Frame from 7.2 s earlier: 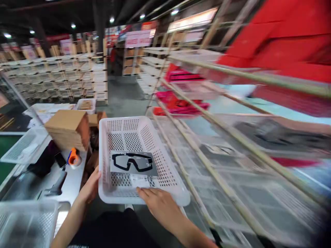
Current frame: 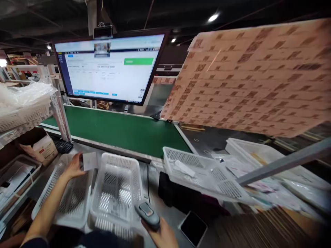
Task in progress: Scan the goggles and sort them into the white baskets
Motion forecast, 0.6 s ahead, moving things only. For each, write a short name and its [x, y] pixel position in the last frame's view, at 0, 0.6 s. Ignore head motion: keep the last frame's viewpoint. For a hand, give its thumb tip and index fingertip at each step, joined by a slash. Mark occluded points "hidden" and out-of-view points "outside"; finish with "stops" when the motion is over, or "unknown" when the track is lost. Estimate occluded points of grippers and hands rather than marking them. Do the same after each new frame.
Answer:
gray handheld barcode scanner: [147, 214] [145, 193]
packaged black goggles on gray card: [89, 161] [107, 155]
left hand: [83, 169]/[84, 153] [94, 153]/[96, 155]
right hand: [145, 218]/[148, 219] [140, 199]/[144, 198]

